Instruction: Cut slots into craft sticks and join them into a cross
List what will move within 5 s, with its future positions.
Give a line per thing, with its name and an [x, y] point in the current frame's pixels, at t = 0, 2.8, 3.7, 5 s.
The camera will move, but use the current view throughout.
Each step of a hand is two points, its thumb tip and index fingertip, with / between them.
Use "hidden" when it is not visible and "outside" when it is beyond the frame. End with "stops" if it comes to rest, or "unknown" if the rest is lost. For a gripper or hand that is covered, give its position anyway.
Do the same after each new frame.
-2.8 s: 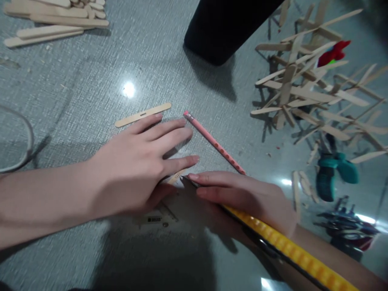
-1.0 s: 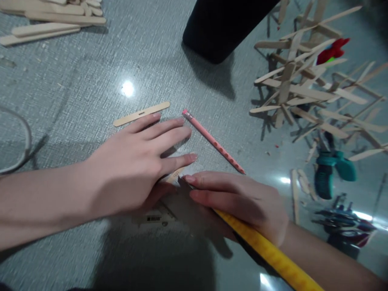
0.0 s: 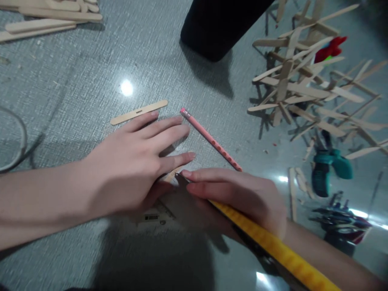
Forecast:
yellow utility knife: [253, 234] hidden [288, 250] [272, 187]
wooden craft stick: [172, 173] [170, 174] [168, 173] [145, 161]
left hand: [172, 176]/[189, 157] [172, 179]/[188, 157] [170, 185]/[186, 158] [166, 158]/[175, 140]

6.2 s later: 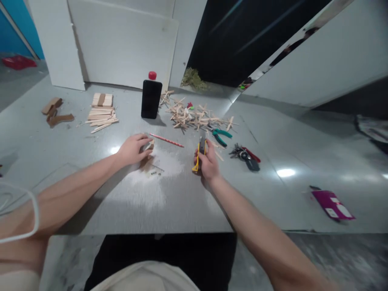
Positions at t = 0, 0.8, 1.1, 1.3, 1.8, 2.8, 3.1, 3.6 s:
yellow utility knife: [199, 156] [175, 152] [176, 153] [176, 153] [176, 150] stops
wooden craft stick: [146, 159] [154, 152] stops
left hand: [152, 151]/[153, 141] [157, 155]/[161, 143] stops
right hand: [197, 151]/[204, 136] [179, 155]/[167, 152] [180, 158]/[166, 151] [180, 158]/[167, 151] [179, 153]/[167, 151] unknown

